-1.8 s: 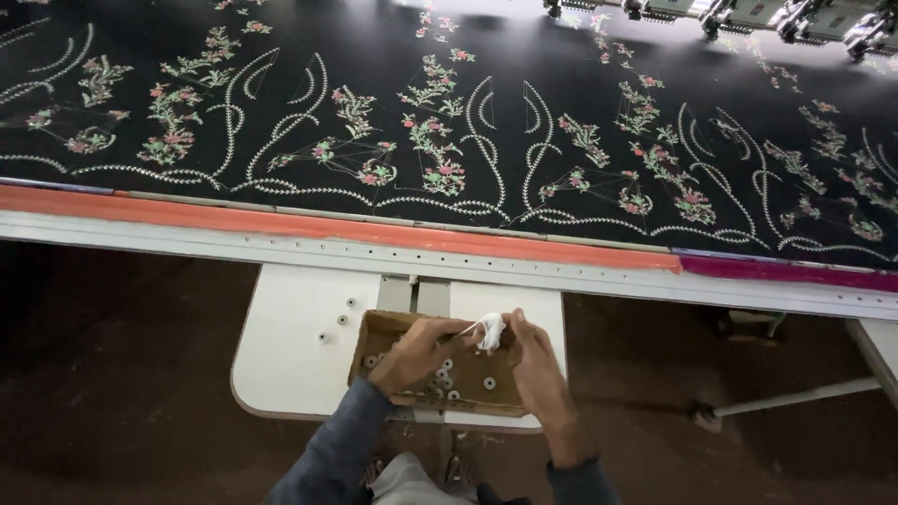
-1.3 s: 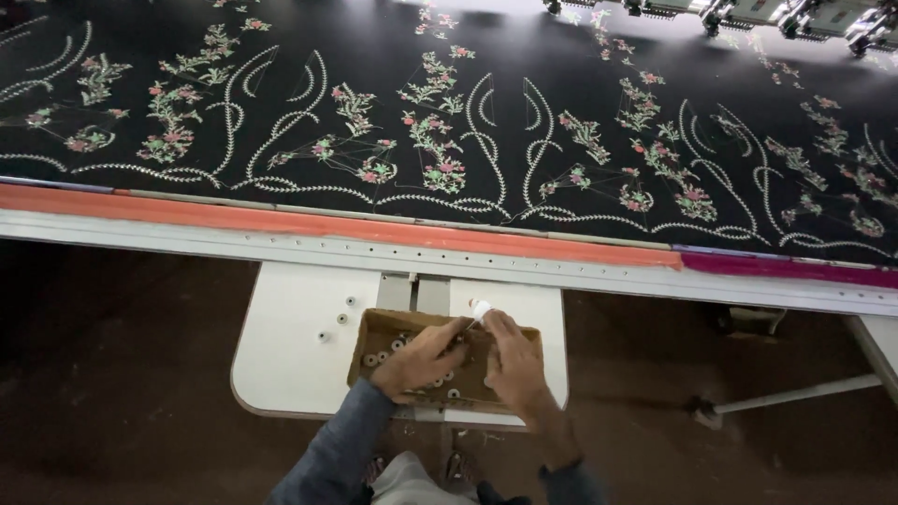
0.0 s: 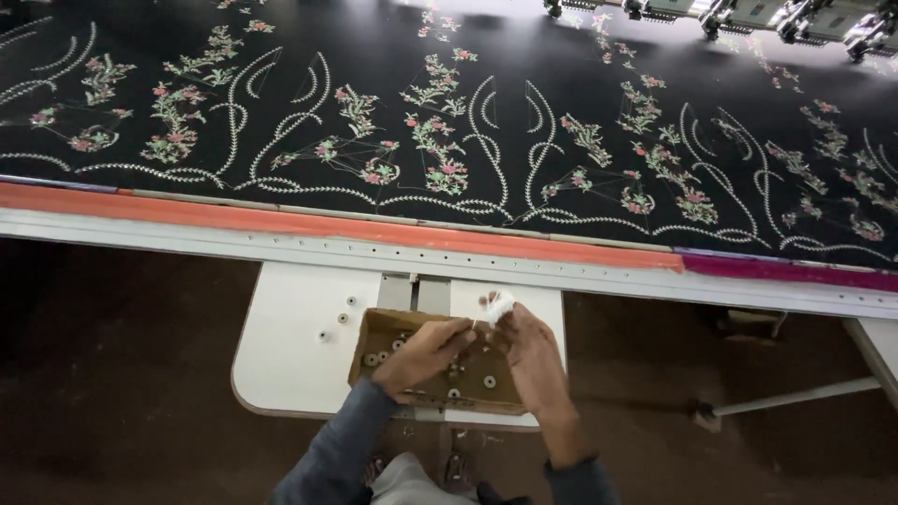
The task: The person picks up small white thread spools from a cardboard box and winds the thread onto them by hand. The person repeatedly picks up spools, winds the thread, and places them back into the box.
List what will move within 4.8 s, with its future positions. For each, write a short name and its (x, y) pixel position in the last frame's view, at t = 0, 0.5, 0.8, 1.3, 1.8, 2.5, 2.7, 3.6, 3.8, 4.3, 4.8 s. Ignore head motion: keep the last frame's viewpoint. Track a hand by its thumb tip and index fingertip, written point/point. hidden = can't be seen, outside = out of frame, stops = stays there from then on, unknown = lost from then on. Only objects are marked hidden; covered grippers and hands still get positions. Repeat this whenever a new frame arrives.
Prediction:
white thread bundle: (498, 307) (493, 331) (475, 357) (480, 359) (476, 362) (482, 328) (478, 324) (485, 324) (483, 318) (469, 312) (474, 310)
left hand: (470, 336)/(481, 334) (475, 330)/(476, 339) (472, 332)/(474, 333) (471, 337)/(470, 339) (469, 340)/(467, 343) (468, 340)/(476, 332) (469, 339)/(473, 337) (470, 342)/(478, 331) (469, 333)/(473, 332) (464, 323)/(467, 324) (466, 320)/(469, 318)
right hand: (504, 302)/(481, 304) (513, 300)/(482, 314) (485, 328)/(477, 371) (483, 333)/(492, 371) (481, 333)/(490, 373) (509, 320)/(476, 332) (486, 329)/(475, 342) (513, 316)/(471, 326) (480, 323)/(483, 335) (475, 315)/(476, 340) (475, 313)/(474, 326)

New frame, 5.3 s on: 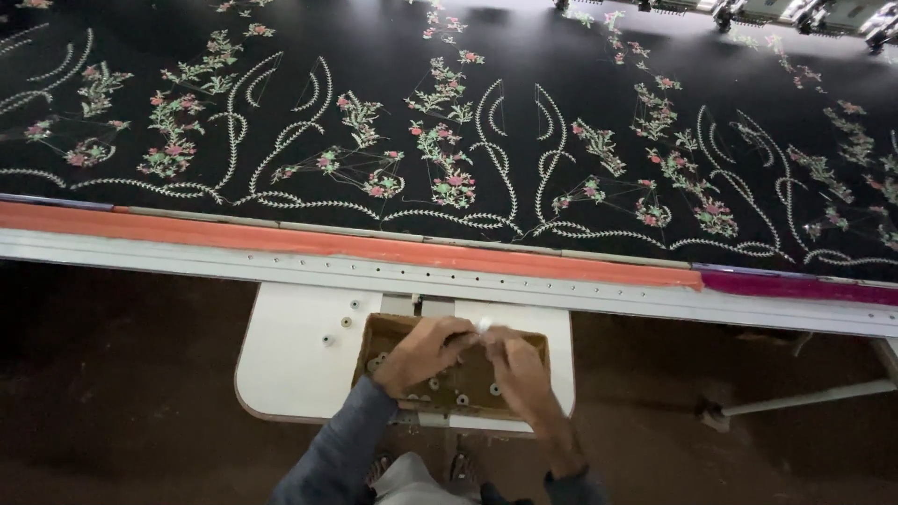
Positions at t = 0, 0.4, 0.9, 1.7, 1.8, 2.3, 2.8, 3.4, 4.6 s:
white thread bundle: (484, 327) (489, 322) (482, 332) (494, 319) (493, 323) (484, 337) (483, 343) (486, 367) (496, 322)
right hand: (489, 341)/(486, 363) (499, 330)/(483, 350) (494, 335)/(481, 357) (521, 322)/(484, 322) (501, 330)/(484, 339) (494, 343)/(492, 364) (495, 342)/(480, 359) (497, 334)/(494, 377) (519, 330)/(491, 322)

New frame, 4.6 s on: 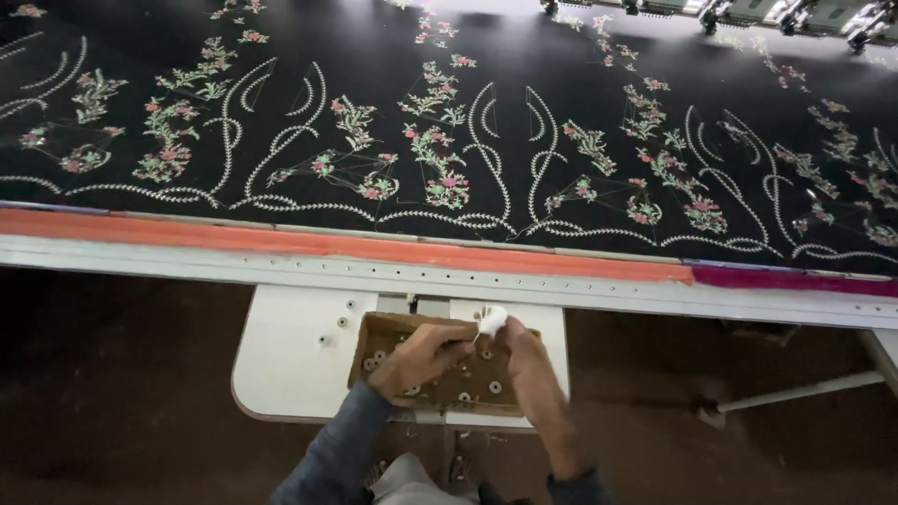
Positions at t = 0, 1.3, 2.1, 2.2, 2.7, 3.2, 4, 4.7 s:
white thread bundle: (492, 321) (488, 356) (486, 322) (478, 337) (488, 325) (486, 340) (484, 326) (489, 330)
left hand: (475, 351)/(485, 332) (471, 351)/(476, 349) (473, 350)/(480, 341) (471, 347)/(475, 341) (471, 347)/(475, 342) (467, 346)/(470, 348) (470, 351)/(476, 344) (472, 351)/(471, 354)
right hand: (515, 328)/(488, 321) (510, 331)/(479, 357) (499, 337)/(472, 324) (479, 346)/(477, 355) (503, 335)/(493, 326) (513, 332)/(479, 348) (503, 336)/(479, 332) (495, 338)/(486, 363)

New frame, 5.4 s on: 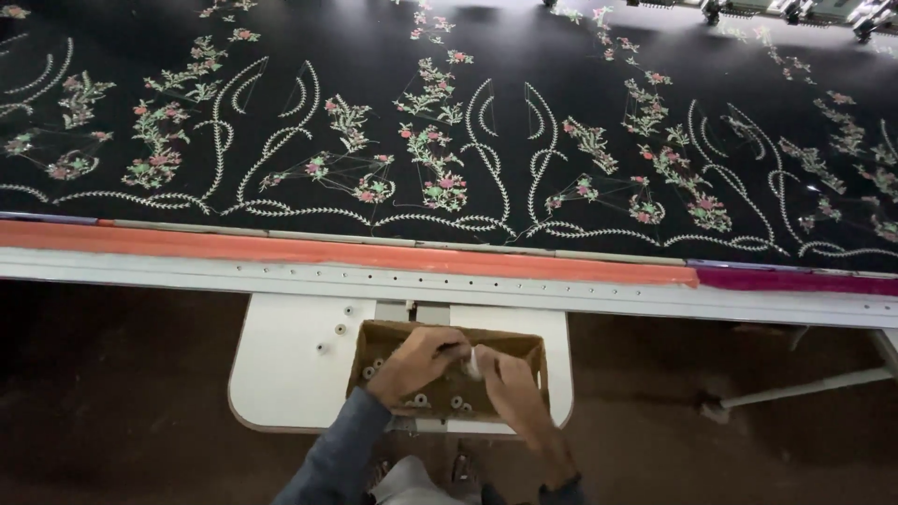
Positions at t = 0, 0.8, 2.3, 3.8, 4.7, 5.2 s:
white thread bundle: (476, 362) (477, 350) (470, 368) (472, 332) (449, 406) (445, 407)
left hand: (466, 350)/(469, 349) (466, 355)/(467, 354) (464, 349)/(466, 353) (445, 365)/(465, 342) (437, 385)/(438, 386) (436, 385)/(435, 391)
right hand: (478, 347)/(476, 359) (503, 339)/(473, 344) (474, 352)/(470, 365) (468, 367)/(471, 328) (451, 385)/(452, 415) (429, 406)/(444, 421)

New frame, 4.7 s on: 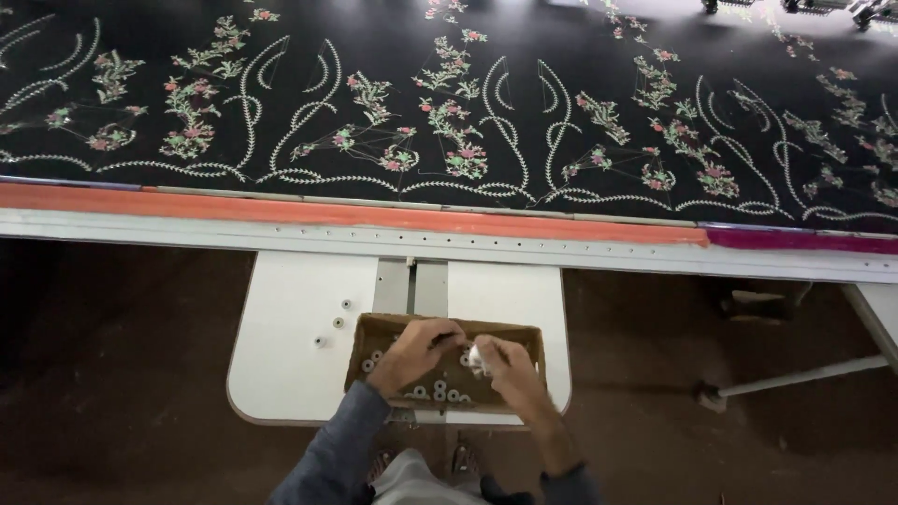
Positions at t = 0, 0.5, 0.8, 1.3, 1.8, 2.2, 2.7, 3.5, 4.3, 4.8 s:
white thread bundle: (477, 358) (472, 360) (479, 327) (472, 348) (477, 358) (469, 361) (474, 332) (477, 333) (471, 366) (471, 338)
right hand: (479, 338)/(479, 366) (457, 358)/(471, 374) (492, 332)/(472, 322) (483, 338)/(483, 351) (487, 329)/(472, 359) (474, 340)/(485, 371) (469, 342)/(466, 349) (472, 344)/(473, 357) (472, 342)/(481, 374) (468, 342)/(464, 344)

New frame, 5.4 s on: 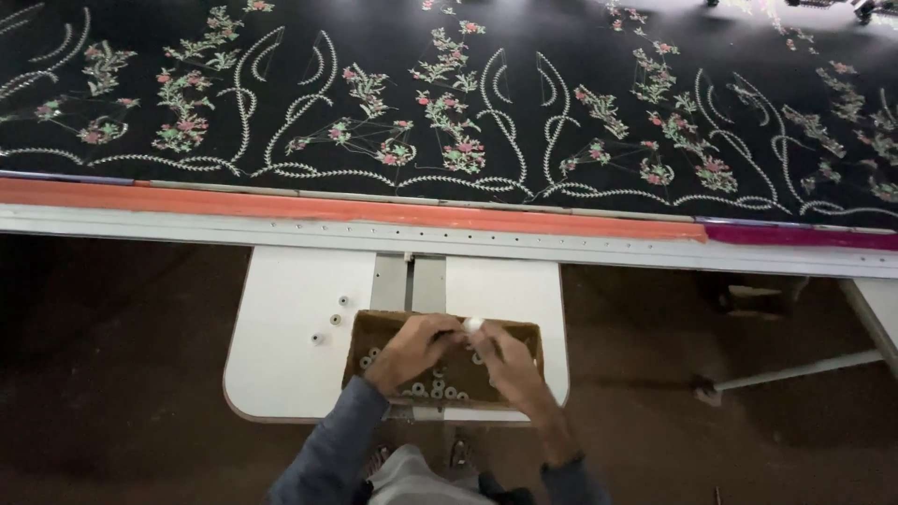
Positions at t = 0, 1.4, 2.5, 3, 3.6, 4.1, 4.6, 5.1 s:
white thread bundle: (474, 325) (480, 326) (469, 354) (478, 349) (489, 293) stops
left hand: (462, 339)/(465, 340) (464, 340)/(467, 335) (466, 335)/(466, 339) (467, 325)/(468, 326) (472, 315)/(481, 303) (473, 319)/(479, 314) stops
right hand: (477, 333)/(471, 329) (499, 322)/(469, 326) (477, 333)/(474, 348) (482, 322)/(490, 355) (507, 296)/(497, 316) (494, 302)/(476, 291) (487, 308)/(488, 298) (495, 300)/(484, 304)

